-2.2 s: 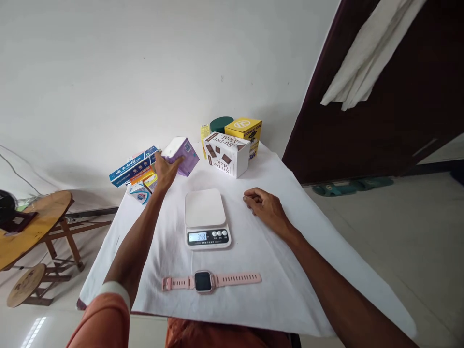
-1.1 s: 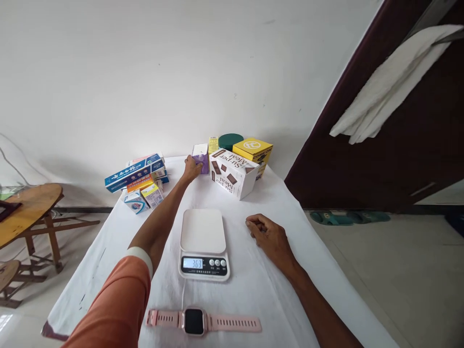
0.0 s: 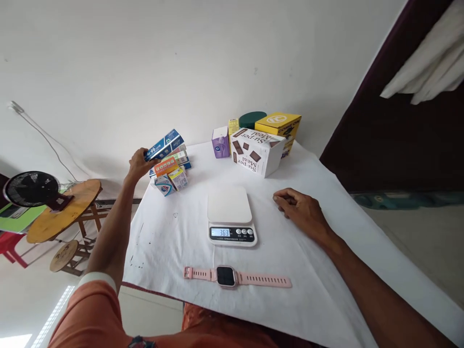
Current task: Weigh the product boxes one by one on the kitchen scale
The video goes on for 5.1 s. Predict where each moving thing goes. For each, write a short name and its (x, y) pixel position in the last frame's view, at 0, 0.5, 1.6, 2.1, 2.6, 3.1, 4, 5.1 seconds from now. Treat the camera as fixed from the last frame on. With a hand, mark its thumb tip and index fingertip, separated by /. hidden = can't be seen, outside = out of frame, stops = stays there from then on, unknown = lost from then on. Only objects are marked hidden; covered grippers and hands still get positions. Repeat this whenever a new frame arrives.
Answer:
long blue toothpaste box: (164, 147) (233, 198) (241, 193) (261, 175) (263, 177) (258, 177) stops
white and blue soap box: (165, 186) (165, 186) (165, 186) (165, 186) (165, 186) (166, 184) (160, 184) (222, 192)
left hand: (159, 161)/(151, 153) (216, 206)/(213, 192) (223, 197)/(230, 182) (242, 178)/(250, 167) (241, 178)/(246, 163) (177, 181)/(169, 167) (169, 186)/(155, 171) (231, 201)/(214, 187)
right hand: (274, 197)/(274, 199) (275, 195)/(276, 199) (283, 190)/(282, 195) (301, 184)/(297, 190) (293, 189)/(291, 194) stops

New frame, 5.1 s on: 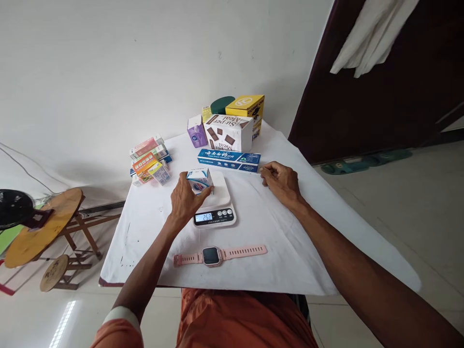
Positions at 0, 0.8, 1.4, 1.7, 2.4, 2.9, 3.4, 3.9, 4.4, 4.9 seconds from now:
white and blue soap box: (199, 180) (224, 114) (219, 117) stops
yellow and white soap box: (160, 172) (160, 172) (160, 172) (157, 173) (165, 170) (202, 182) (203, 181) (225, 151) (236, 97) (234, 99)
left hand: (210, 187)/(192, 177) (215, 123)/(227, 108) (165, 163)/(159, 147) (159, 170)/(145, 167) (166, 172)/(161, 166) (203, 185)/(199, 173) (204, 187)/(204, 166) (223, 145)/(215, 142) (187, 168)/(187, 160) (168, 194)/(171, 193)
right hand: (261, 169)/(261, 173) (262, 167)/(260, 172) (259, 171)/(259, 174) (258, 171)/(259, 175) (259, 170)/(259, 174) (259, 169)/(260, 174) (260, 169)/(260, 173) (235, 168)/(243, 147) (233, 110)/(241, 95) (231, 105)/(241, 94)

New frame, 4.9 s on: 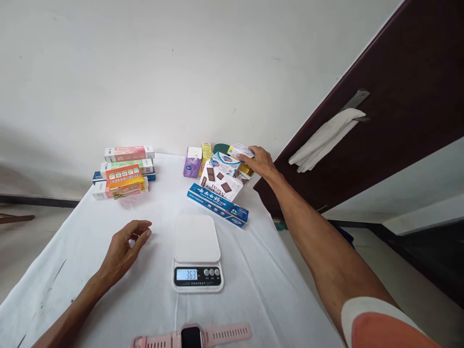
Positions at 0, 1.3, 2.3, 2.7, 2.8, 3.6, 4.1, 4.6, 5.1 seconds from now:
orange soap packet: (125, 181) (130, 183) (209, 237) (211, 242) (211, 242) (200, 236) (275, 205) (256, 195) (253, 196)
left hand: (150, 232)/(151, 227) (128, 200)/(119, 175) (202, 255)/(198, 219) (202, 245)/(193, 197) (197, 238)/(187, 196) (171, 232)/(161, 212) (168, 240)/(161, 223) (166, 240)/(159, 227) (159, 243)/(155, 230)
right hand: (237, 155)/(245, 149) (240, 229)/(235, 244) (250, 228)/(238, 242) (249, 229)/(239, 238) (244, 236)/(237, 225) (194, 253)/(193, 221) (268, 208)/(278, 192) (251, 198)/(259, 183) (246, 203)/(251, 194)

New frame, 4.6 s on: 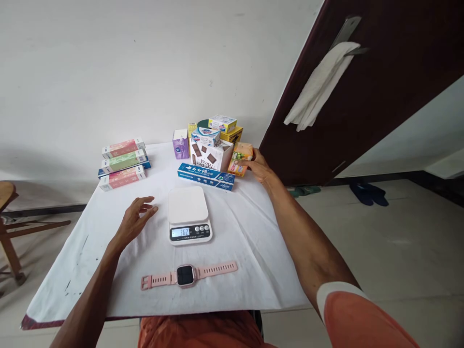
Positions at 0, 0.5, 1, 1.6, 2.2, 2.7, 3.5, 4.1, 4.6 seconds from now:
green toothpaste box: (124, 160) (124, 160) (126, 160) (128, 158) (131, 163) (189, 203) (194, 200) (193, 203) (215, 168)
left hand: (157, 206)/(155, 200) (153, 209)/(151, 202) (128, 171)/(115, 157) (128, 168)/(113, 159) (128, 171)/(120, 171) (175, 211)/(170, 198) (186, 211)/(183, 190) (179, 211)/(180, 196) (200, 171)/(205, 159)
right hand: (236, 162)/(244, 147) (232, 168)/(239, 160) (255, 165)/(250, 170) (257, 170)/(249, 177) (259, 168)/(247, 177) (266, 168)/(248, 185) (224, 215)/(220, 206) (228, 217)/(233, 228) (229, 218)/(236, 230)

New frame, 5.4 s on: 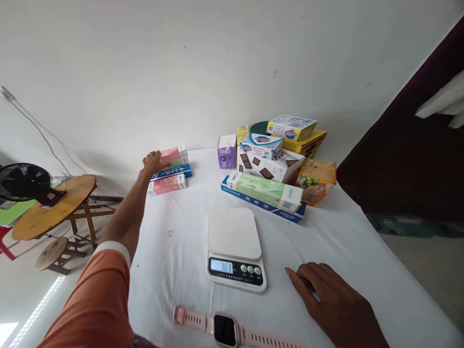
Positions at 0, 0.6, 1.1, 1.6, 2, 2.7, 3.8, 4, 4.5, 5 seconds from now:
pink toothpaste box: (166, 158) (179, 167) (238, 233) (240, 237) (255, 212) (269, 185) stops
green toothpaste box: (171, 165) (171, 165) (171, 165) (171, 165) (171, 165) (171, 165) (170, 153) (187, 171) (236, 227) (236, 227)
left hand: (172, 163)/(162, 155) (171, 181)/(166, 169) (221, 240)/(222, 218) (230, 243)/(234, 204) (237, 220)/(241, 201) (227, 185)/(224, 165) (173, 163)/(161, 154) (181, 181)/(178, 166) (226, 238)/(222, 214) (220, 225)/(222, 203)

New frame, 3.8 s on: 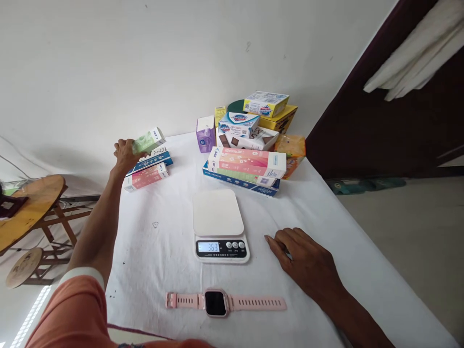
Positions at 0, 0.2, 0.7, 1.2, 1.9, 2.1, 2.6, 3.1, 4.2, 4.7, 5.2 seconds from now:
green toothpaste box: (145, 142) (165, 159) (219, 209) (219, 209) (234, 192) (264, 150) (260, 150) (255, 152) (253, 155) stops
pink toothpaste box: (146, 177) (146, 177) (146, 177) (146, 177) (146, 177) (146, 177) (146, 177) (146, 177) (150, 178) (156, 185) (221, 223)
left hand: (151, 153)/(136, 144) (161, 171)/(156, 155) (211, 221)/(206, 199) (204, 209)/(204, 187) (221, 205)/(223, 181) (244, 164)/(252, 139) (236, 165)/(246, 135) (239, 160)/(234, 137) (155, 181)/(145, 174) (153, 191)/(147, 184) (208, 226)/(205, 206)

